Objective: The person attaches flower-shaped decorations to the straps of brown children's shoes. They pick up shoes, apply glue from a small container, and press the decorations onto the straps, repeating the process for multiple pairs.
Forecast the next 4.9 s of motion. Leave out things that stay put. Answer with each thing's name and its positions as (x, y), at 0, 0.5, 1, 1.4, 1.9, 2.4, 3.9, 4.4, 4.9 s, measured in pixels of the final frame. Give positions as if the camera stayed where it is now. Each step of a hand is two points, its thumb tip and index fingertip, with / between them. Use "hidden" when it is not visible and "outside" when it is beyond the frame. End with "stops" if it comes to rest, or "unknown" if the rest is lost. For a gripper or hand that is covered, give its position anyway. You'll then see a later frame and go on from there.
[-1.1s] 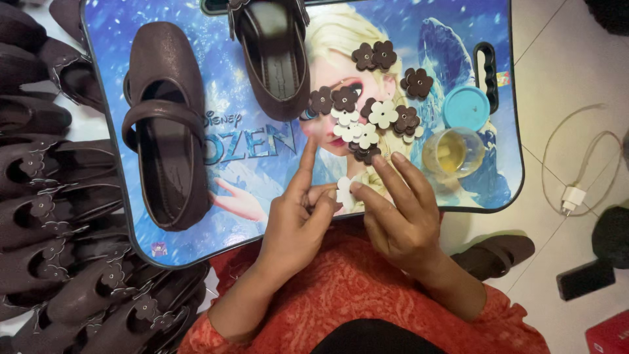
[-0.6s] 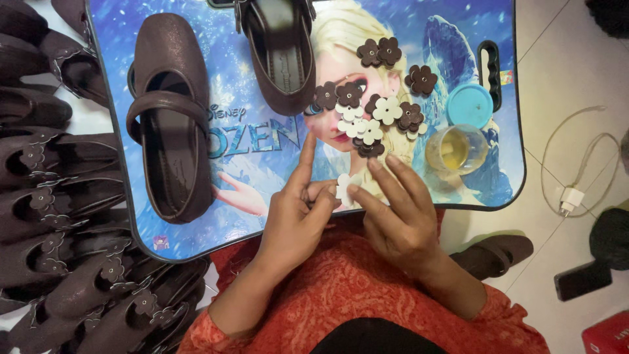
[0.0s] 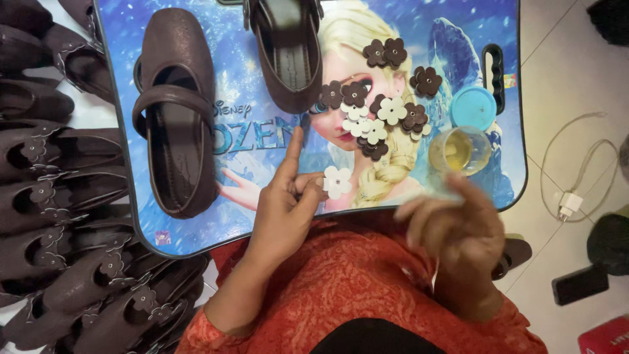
brown shoe with a plain strap: (177, 112) (177, 112) (173, 89) (169, 120) (212, 157) (195, 153) (202, 147) (202, 148) (209, 150)
brown flower decoration with white backing: (337, 182) (342, 204) (339, 160) (298, 172) (221, 187) (207, 169) (203, 164) (207, 167) (214, 169)
left hand: (320, 183)/(295, 130) (329, 193)/(320, 143) (226, 126)/(193, 113) (189, 153)/(177, 146) (206, 197)/(192, 160) (210, 185)/(200, 163) (204, 171)/(202, 173) (208, 173)/(203, 169) (223, 169)/(211, 185)
right hand: (428, 229)/(446, 157) (359, 194)/(380, 129) (361, 157)/(387, 88) (322, 169)/(323, 101) (243, 180)/(224, 113) (234, 163)/(219, 94) (224, 168)/(213, 104) (266, 163)/(269, 95) (268, 166)/(262, 104)

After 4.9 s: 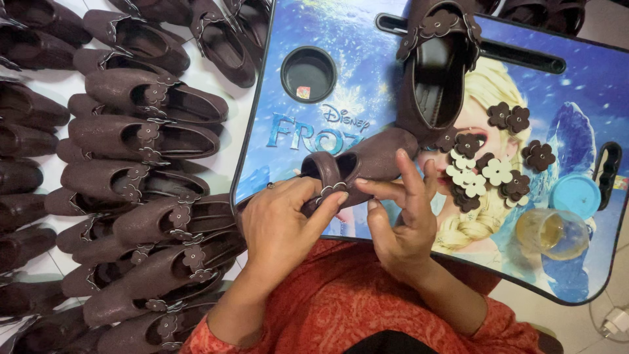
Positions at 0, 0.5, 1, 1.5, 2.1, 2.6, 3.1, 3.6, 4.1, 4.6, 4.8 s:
brown shoe with a plain strap: (332, 174) (336, 180) (342, 215) (359, 224) (371, 213) (368, 212) (363, 207) (351, 215) (324, 180) (344, 180) (344, 180)
brown flower decoration with white backing: (333, 193) (338, 199) (361, 244) (367, 254) (377, 185) hidden hidden hidden hidden hidden hidden
left hand: (344, 196)/(323, 204) (347, 203)/(327, 209) (322, 271)/(315, 248) (344, 234)/(367, 204) (380, 234)/(356, 201) (351, 246)/(305, 188) (353, 246)/(328, 200) (350, 256)/(321, 229) (334, 215)/(303, 197) (410, 246)/(410, 240) (492, 218)/(514, 205)
right hand: (373, 203)/(401, 155) (372, 214)/(415, 167) (440, 250)/(512, 234) (410, 264)/(469, 249) (457, 270)/(520, 258) (387, 200)/(388, 146) (382, 198)/(406, 139) (359, 206)/(367, 153) (390, 246)/(396, 231) (576, 276)/outside (549, 263)/(611, 259)

